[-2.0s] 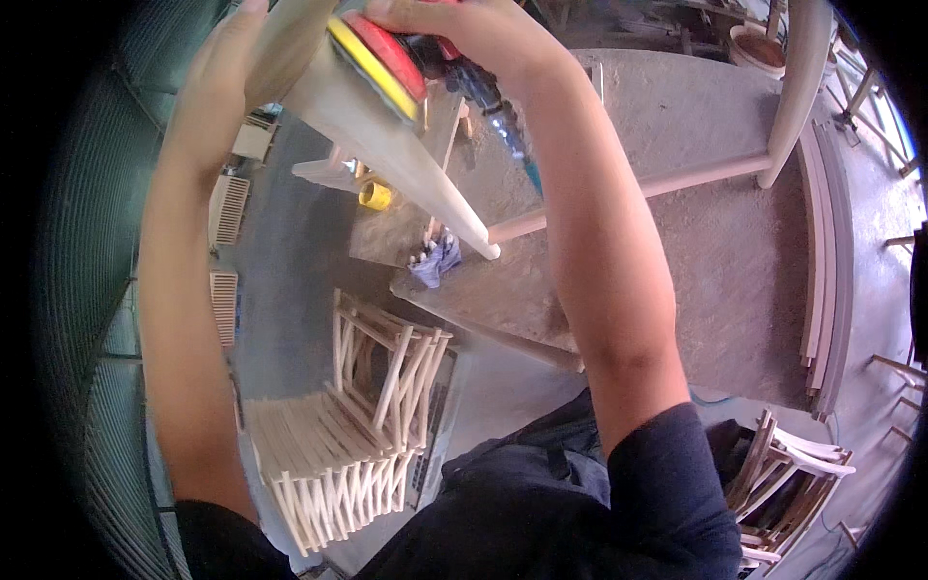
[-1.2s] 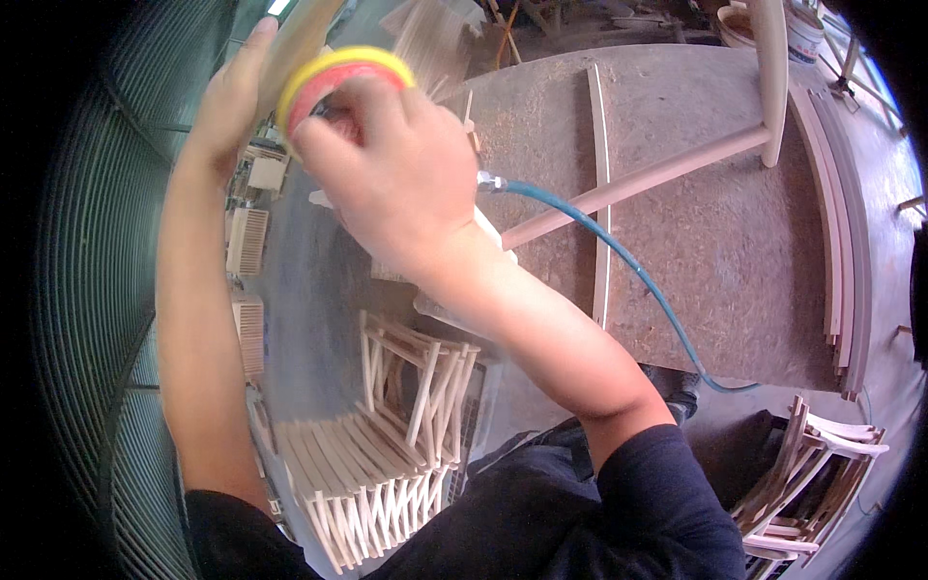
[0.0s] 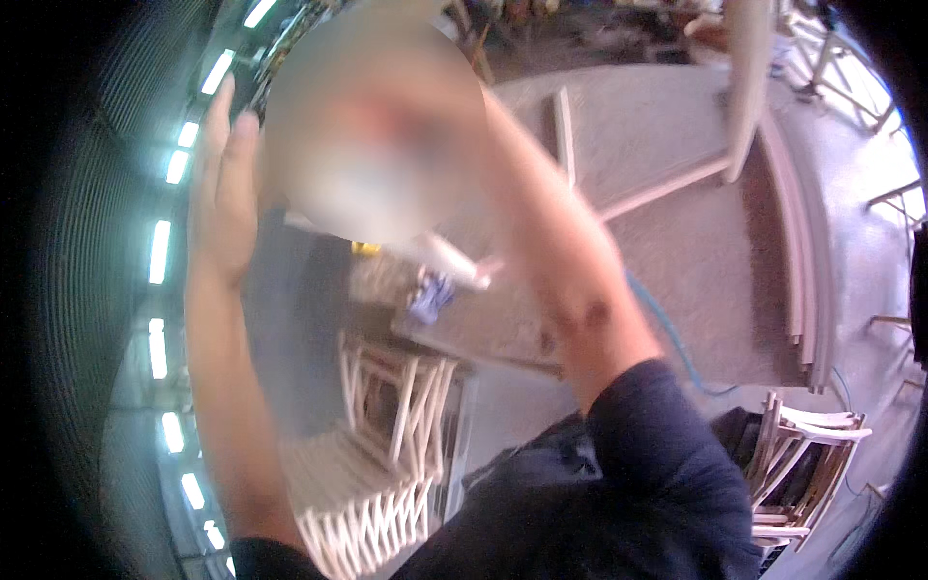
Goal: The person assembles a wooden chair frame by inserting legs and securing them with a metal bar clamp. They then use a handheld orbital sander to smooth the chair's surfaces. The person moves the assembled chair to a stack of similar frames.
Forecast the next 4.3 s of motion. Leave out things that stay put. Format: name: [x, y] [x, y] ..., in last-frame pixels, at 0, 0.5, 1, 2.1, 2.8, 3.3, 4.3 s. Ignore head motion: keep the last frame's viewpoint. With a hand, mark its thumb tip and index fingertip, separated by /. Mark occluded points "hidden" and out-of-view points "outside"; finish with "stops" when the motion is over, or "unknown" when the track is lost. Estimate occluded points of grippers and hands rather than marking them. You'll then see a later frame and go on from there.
red and yellow orbital sander: [374, 119] [394, 304] [732, 84] outside outside outside [686, 33]
light wooden chair frame: [435, 249] outside outside outside outside outside outside
left hand: [241, 123]/[225, 81] [285, 49]/[297, 68] outside outside unknown
right hand: [322, 121]/[314, 125] [395, 328]/[404, 242] [716, 102]/[759, 72] outside unknown

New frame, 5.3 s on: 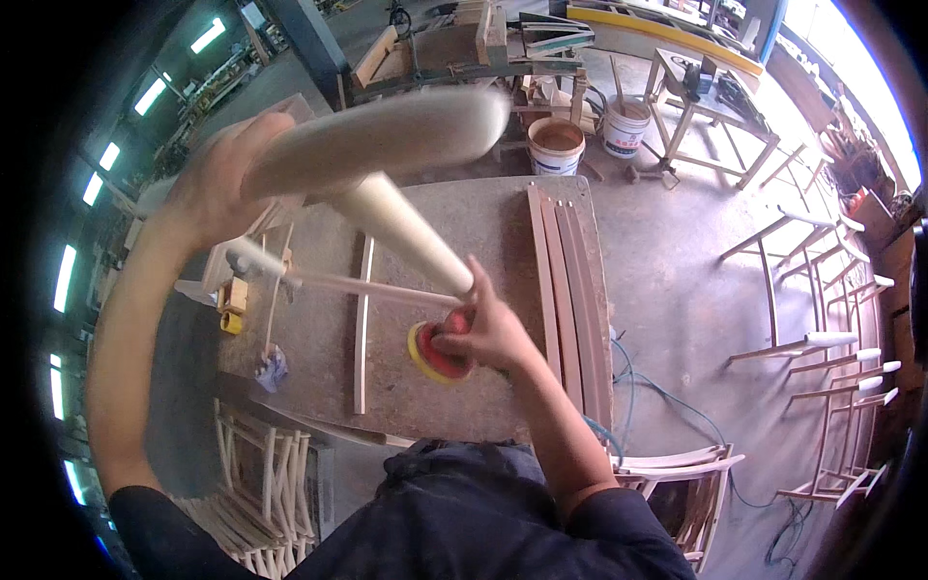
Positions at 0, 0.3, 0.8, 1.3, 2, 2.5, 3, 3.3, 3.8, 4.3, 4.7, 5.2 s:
red and yellow orbital sander: [444, 345] [406, 417] [387, 439] [390, 441] [335, 377] [219, 319] [198, 335] [197, 336] [196, 314] [194, 342] [313, 306] [383, 337]
light wooden chair frame: [341, 174] [241, 248] [223, 264] [232, 226] [238, 211] [200, 232] [186, 252] [189, 233] [194, 222] [209, 207] [222, 177] [224, 170]
left hand: [283, 172]/[291, 142] [238, 217]/[250, 195] [225, 256]/[232, 212] [221, 212]/[243, 207] [213, 292]/[215, 203] [200, 247]/[199, 218] [206, 239]/[212, 213] [197, 241]/[201, 214] [196, 238]/[200, 213] [194, 241]/[193, 219] [195, 242]/[190, 219] [185, 257]/[177, 229]
right hand: [444, 342]/[480, 261] [403, 420]/[419, 336] [382, 446]/[397, 369] [389, 442]/[395, 369] [336, 374]/[343, 341] [215, 307]/[221, 285] [203, 361]/[203, 345] [203, 367]/[198, 353] [202, 340]/[202, 320] [201, 366]/[194, 355] [314, 309]/[325, 278] [386, 347]/[395, 316]

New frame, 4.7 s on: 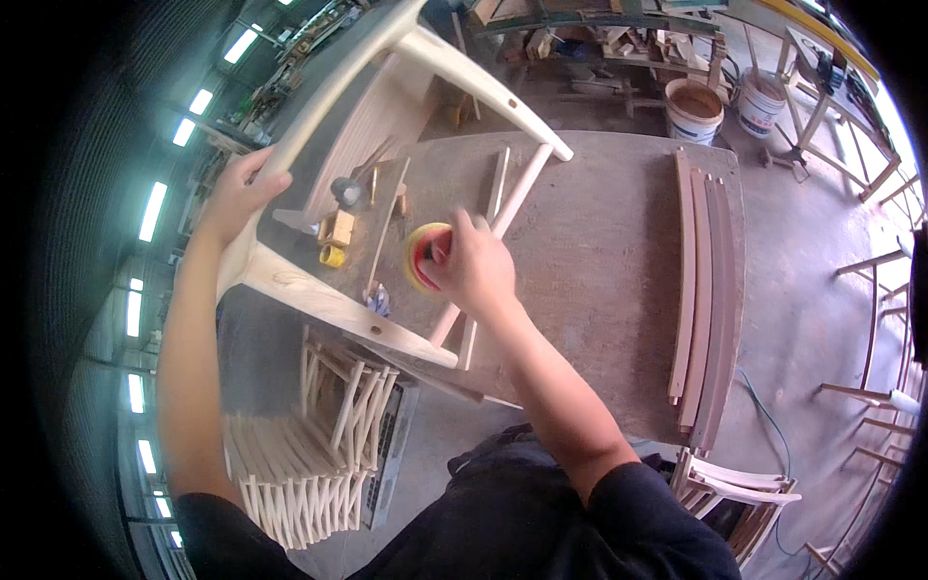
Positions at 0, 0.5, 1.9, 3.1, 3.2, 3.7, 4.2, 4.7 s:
red and yellow orbital sander: [432, 257] [508, 298] [568, 66] [602, 335] stops
light wooden chair frame: [322, 104] [326, 99] [388, 77] [224, 278] [213, 322] [200, 474] [266, 492] [289, 508]
left hand: [286, 179]/[282, 152] [274, 195]/[267, 164] [272, 232]/[272, 179] [229, 399]/[191, 359] [242, 447]/[201, 415] [284, 569]/[259, 559] [306, 576]/[289, 568] [316, 567]/[305, 558]
right hand: [434, 260]/[451, 226] [511, 310]/[526, 277] [543, 83]/[575, 67] [606, 319]/[634, 289] [574, 308]/[608, 278] [183, 422]/[170, 352] [250, 459]/[237, 431] [268, 459]/[270, 451]

